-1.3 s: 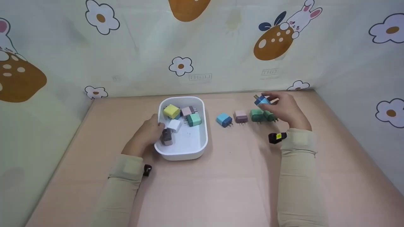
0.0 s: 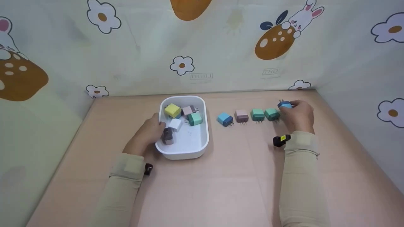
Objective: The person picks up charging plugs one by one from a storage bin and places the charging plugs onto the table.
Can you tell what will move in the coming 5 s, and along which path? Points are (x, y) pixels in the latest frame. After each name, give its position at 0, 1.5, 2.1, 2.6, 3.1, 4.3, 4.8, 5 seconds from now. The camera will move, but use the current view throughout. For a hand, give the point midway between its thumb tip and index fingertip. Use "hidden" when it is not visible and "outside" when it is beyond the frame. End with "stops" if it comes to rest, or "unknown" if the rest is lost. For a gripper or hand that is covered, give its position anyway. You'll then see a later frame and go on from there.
blue charging plug: (285, 105) (286, 113) (286, 113) (286, 113) (286, 114) hidden (288, 115) (288, 115)
right hand: (283, 106) (286, 117) (285, 116) (286, 115) (287, 108) (265, 98) (247, 97) (239, 97)

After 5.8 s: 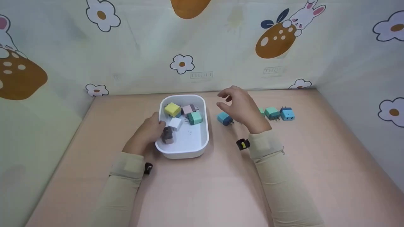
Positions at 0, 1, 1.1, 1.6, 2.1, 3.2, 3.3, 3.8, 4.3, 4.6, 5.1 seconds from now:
green charging plug: (194, 118) (194, 118) (194, 118) (194, 118) hidden (187, 123) (187, 121) (207, 105) (222, 112) (226, 119) (229, 128)
right hand: (215, 102) (184, 128) (183, 129) (182, 134) (184, 128) (182, 125) (183, 122) (201, 109) (218, 116) (222, 121) (226, 128)

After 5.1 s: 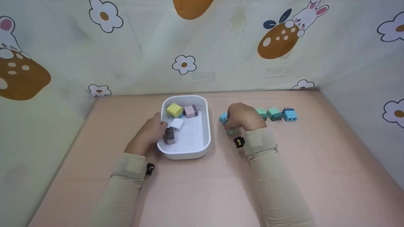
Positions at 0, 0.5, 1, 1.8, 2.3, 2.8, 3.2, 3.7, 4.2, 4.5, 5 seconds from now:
green charging plug: (230, 129) (229, 134) (229, 137) stops
right hand: (227, 129) (226, 133) (225, 136) (223, 139) (221, 137) (220, 136) (221, 136) (221, 137) (222, 138) (223, 135) (222, 133)

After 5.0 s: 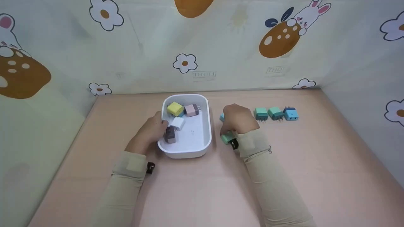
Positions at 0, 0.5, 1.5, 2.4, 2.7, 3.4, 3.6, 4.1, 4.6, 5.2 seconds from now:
white charging plug: (178, 123) (178, 123) (178, 123) (178, 123) (178, 123) (178, 123) (178, 123) (177, 123) (181, 132) (184, 136)
right hand: (223, 132) (221, 128) (203, 121) (184, 129) (183, 131) (179, 136) (177, 136) (178, 137) (181, 136) (183, 136)

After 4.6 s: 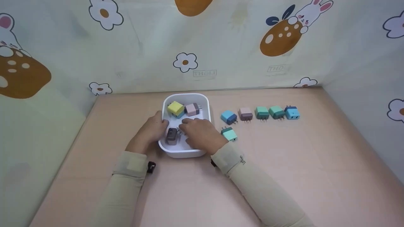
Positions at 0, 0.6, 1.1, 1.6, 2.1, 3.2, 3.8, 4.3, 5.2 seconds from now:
white charging plug: (182, 131) (184, 135) (186, 129) (189, 125) (199, 119) (222, 113) (228, 115) (232, 119) (238, 121)
right hand: (182, 135) (183, 136) (184, 132) (185, 127) (194, 123) (217, 116) (224, 119) (229, 124) (235, 126)

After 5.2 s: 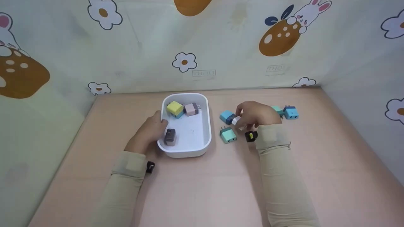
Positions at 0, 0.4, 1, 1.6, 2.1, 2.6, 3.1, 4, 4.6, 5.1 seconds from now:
white charging plug: (237, 121) (239, 126) (241, 129) stops
right hand: (234, 125) (237, 130) (242, 135) (242, 135) (244, 135) (244, 134) (241, 125) (232, 114) (222, 112) (217, 113)

